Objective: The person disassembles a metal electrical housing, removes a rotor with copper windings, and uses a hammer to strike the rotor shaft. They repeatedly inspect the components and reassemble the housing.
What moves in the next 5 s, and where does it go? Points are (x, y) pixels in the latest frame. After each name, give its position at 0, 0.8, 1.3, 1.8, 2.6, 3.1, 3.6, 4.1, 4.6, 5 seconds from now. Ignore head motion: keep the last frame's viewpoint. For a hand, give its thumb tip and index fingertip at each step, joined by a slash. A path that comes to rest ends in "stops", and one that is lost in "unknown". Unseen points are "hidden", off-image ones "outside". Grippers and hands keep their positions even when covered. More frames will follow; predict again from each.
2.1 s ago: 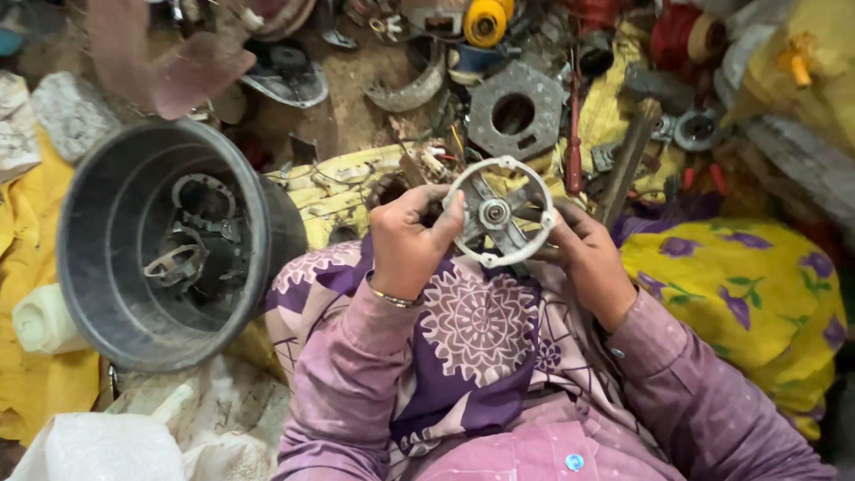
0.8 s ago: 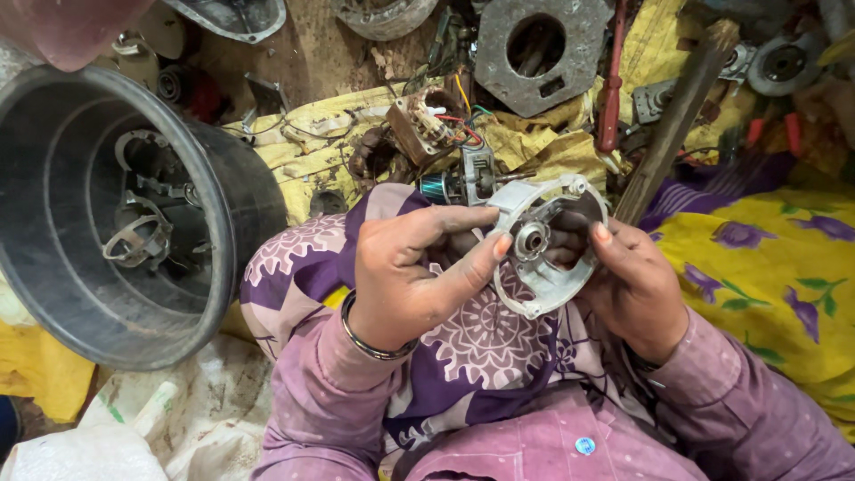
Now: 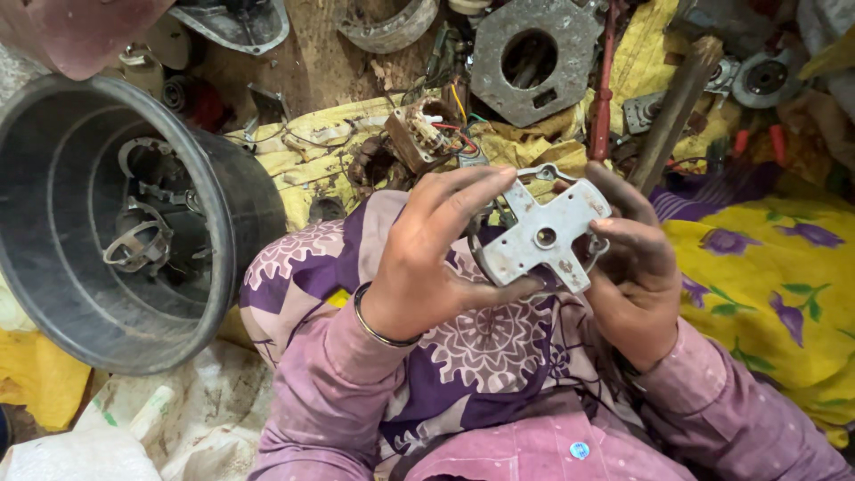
round silver motor housing bracket: (542, 235) (536, 21) (528, 42) stops
rusty stator with coloured wires: (423, 135) hidden hidden (443, 112) (307, 91) (294, 138) stops
rotor with shaft and metal bracket: (472, 160) (472, 160) (472, 160) (472, 160) (472, 160) (472, 160) (467, 191) (390, 87) (361, 76) (342, 68)
left hand: (532, 289)/(508, 170) (517, 90)/outside (522, 81)/outside (489, 145)/(467, 90) (320, 87)/(307, 77) (550, 235)/(551, 233) (468, 209)/(468, 152) (405, 91)/(353, 42) (412, 65)/(368, 26) (621, 244)/(624, 187)
right hand: (576, 257)/(599, 225) (578, 212)/(597, 158) (574, 200)/(574, 165) (627, 163)/(635, 138) (612, 161)/(609, 139) (636, 158)/(634, 134) (534, 197)/(535, 177) (575, 189)/(570, 177) (491, 292)/(497, 261) (565, 267)/(555, 249)

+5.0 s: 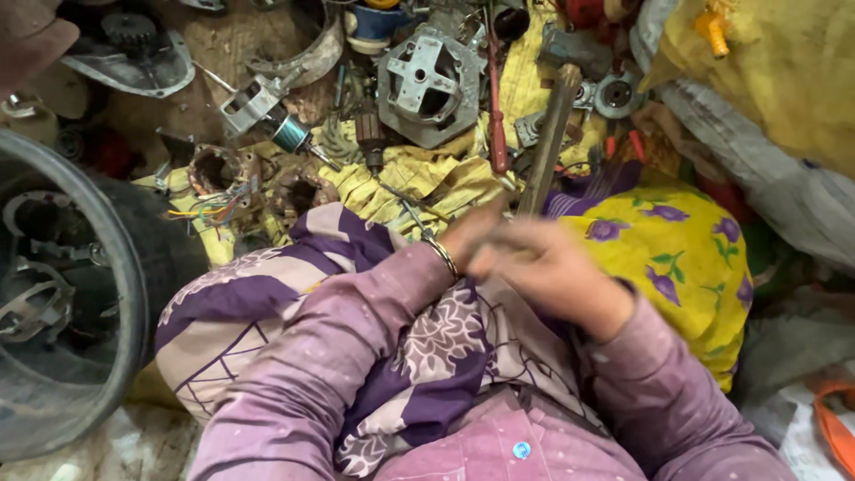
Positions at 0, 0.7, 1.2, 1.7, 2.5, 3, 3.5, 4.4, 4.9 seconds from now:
wooden-handled hammer: (553, 128) (612, 105) (620, 107) (613, 117) (639, 127) (593, 110) (577, 132) (575, 136) outside
pointed steel chisel: hidden hidden hidden hidden (353, 6) (362, 11) (392, 12) (402, 19) (425, 22)
left hand: (535, 242)/(528, 192) (477, 178)/(494, 160) (505, 233)/(507, 230) (534, 206)/(532, 198) (363, 16)/outside (389, 27)/outside (424, 36)/(379, 1) (428, 35)/outside (444, 36)/outside
right hand: (486, 258)/(476, 245) (673, 90)/(625, 79) (712, 94)/(634, 88) (641, 92)/(596, 99) (678, 100)/(635, 100) (635, 91)/(595, 98) (602, 103)/(563, 113) (589, 104)/(564, 113) (717, 184)/outside

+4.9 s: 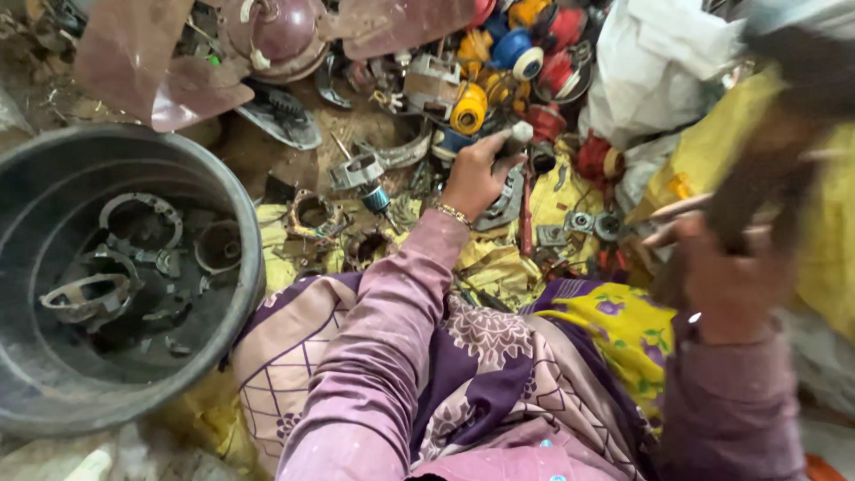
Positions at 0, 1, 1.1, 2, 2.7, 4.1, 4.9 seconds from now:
round silver motor housing bracket: (500, 191) (503, 187) (499, 174) (466, 181) (316, 150) (399, 168) (411, 196)
wooden-handled hammer: (761, 154) (739, 187) (683, 207) (566, 276) (545, 273) (514, 256) (514, 256)
pointed steel chisel: (512, 147) (494, 141) (458, 115) (408, 147) (218, 197) (295, 179) (327, 179)
left hand: (523, 156)/(512, 131) (500, 143)/(494, 126) (444, 99)/(448, 90) (389, 135)/(404, 133) (141, 180)/(177, 212) (267, 149)/(279, 182) (282, 148)/(295, 184)
right hand: (697, 226)/(771, 188) (675, 241)/(768, 173) (641, 249)/(706, 197) (560, 266)/(558, 263) (546, 295)/(548, 272) (465, 228)/(469, 228) (514, 206)/(503, 193)

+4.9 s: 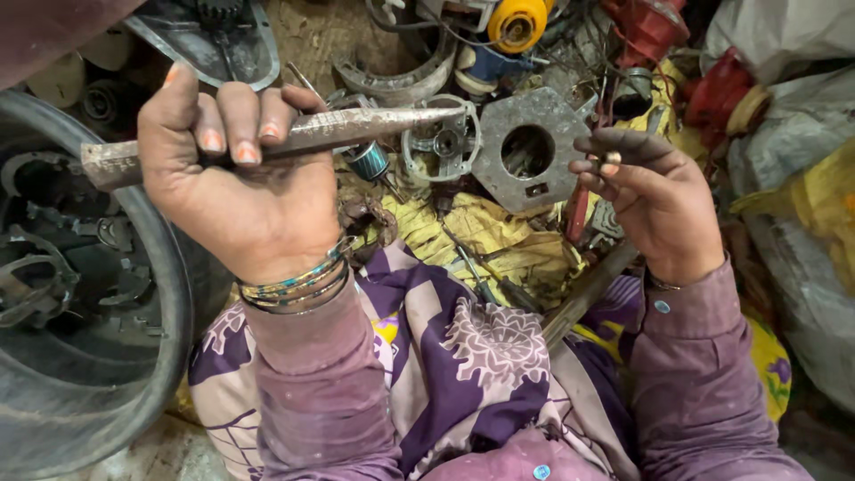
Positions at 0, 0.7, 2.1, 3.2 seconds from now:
pointed steel chisel: (274, 139) (291, 143) (316, 145) (327, 147)
small metal bushing: (612, 158) (624, 154) (601, 194) hidden
left hand: (163, 79)/(207, 159) (200, 79)/(231, 159) (247, 81)/(268, 157) (262, 78)/(278, 149)
right hand: (616, 165)/(603, 132) (639, 169)/(618, 109) (604, 211)/(655, 70) (590, 159)/(601, 111)

